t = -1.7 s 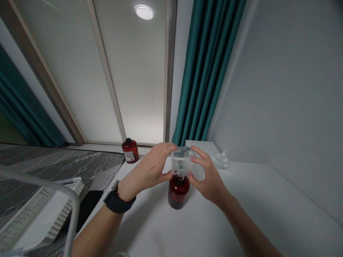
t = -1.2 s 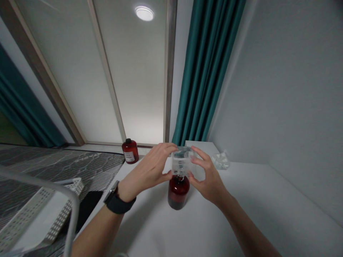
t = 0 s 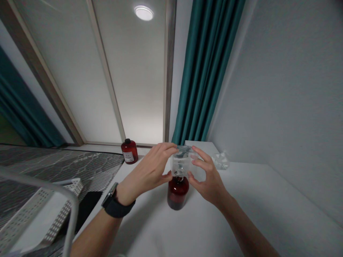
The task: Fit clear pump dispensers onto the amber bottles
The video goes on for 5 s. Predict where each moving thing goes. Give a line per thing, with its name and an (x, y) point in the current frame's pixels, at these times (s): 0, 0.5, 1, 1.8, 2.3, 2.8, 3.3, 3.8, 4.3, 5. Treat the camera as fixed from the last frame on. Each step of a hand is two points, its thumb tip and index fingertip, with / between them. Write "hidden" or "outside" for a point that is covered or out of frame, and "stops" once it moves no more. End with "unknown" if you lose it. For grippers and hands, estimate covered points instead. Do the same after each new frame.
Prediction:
right hand: (191, 171)/(190, 163) (191, 170)/(191, 163) (191, 170)/(191, 163) (192, 170)/(190, 167) (192, 170)/(190, 168) (194, 169)/(189, 170) (192, 170)/(189, 168) (192, 171)/(190, 167) (193, 170)/(189, 169) (193, 170)/(188, 170)

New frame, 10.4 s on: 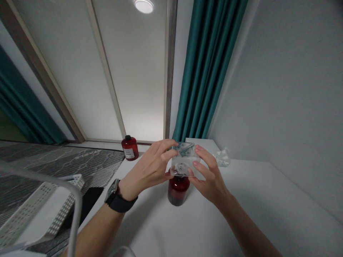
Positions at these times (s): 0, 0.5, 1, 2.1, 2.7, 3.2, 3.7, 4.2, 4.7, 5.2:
clear square plastic bottle: (184, 160) (184, 160) (183, 160) (157, 161) (150, 177) (153, 197) (154, 201) (153, 201) (158, 199) (162, 198)
open amber bottle: (178, 190) (178, 190) (178, 190) (178, 190) (176, 190) (176, 189) (176, 190) (173, 183) (168, 171) (169, 170)
left hand: (174, 164)/(179, 155) (175, 165)/(180, 155) (172, 168)/(180, 145) (152, 167)/(150, 153) (145, 178)/(146, 168) (150, 183)/(151, 172) (149, 189)/(153, 181) (146, 211)/(156, 186) (156, 207)/(158, 188) (159, 205)/(160, 188)
right hand: (193, 167)/(189, 166) (193, 167)/(190, 164) (190, 169)/(189, 151) (190, 189)/(188, 181) (184, 193)/(185, 177) (183, 192)/(184, 177) (182, 192)/(184, 177) (178, 185)/(180, 173) (172, 174)/(174, 164) (184, 179)/(184, 164)

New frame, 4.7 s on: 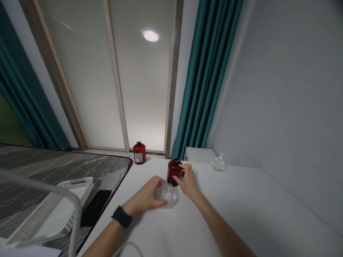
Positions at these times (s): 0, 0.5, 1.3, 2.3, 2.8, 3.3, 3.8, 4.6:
clear square plastic bottle: (166, 196) (169, 195) (176, 199) (175, 195) (176, 196) (179, 199) stops
clear pump dispenser: (193, 172) (193, 172) (193, 174) (202, 184) (200, 190) (187, 192) (185, 190) (184, 190)
left hand: (164, 203)/(165, 186) (166, 201)/(167, 187) (171, 208)/(175, 188) (171, 202)/(171, 184) (175, 205)/(174, 185) (178, 210)/(178, 189) stops
right hand: (176, 176)/(178, 166) (187, 180)/(188, 167) (197, 179)/(190, 170) (199, 184)/(196, 180) (196, 191)/(192, 186) (185, 196)/(187, 179) stops

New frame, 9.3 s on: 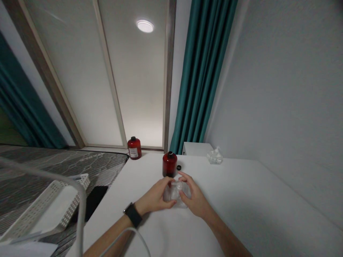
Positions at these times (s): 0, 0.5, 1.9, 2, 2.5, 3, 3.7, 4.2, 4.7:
clear square plastic bottle: (177, 195) (176, 193) (144, 173) stops
clear pump dispenser: (180, 186) (178, 185) (143, 166) stops
small black bottle cap: (179, 168) (179, 168) (179, 168) (179, 168) (179, 168) (179, 168) (179, 168) (179, 167) (180, 151)
left hand: (174, 202)/(177, 183) (176, 201)/(176, 184) (140, 175)/(142, 164) (140, 176)/(142, 165) (135, 164)/(135, 153) (166, 184)/(169, 172) (163, 182)/(165, 165) (163, 182)/(166, 166) (165, 183)/(165, 163)
right hand: (180, 191)/(178, 172) (179, 189)/(178, 173) (181, 188)/(180, 173) (181, 188)/(180, 172) (182, 187)/(181, 173) (184, 185)/(181, 174) (186, 164)/(179, 158) (180, 170)/(177, 165) (180, 153)/(179, 151)

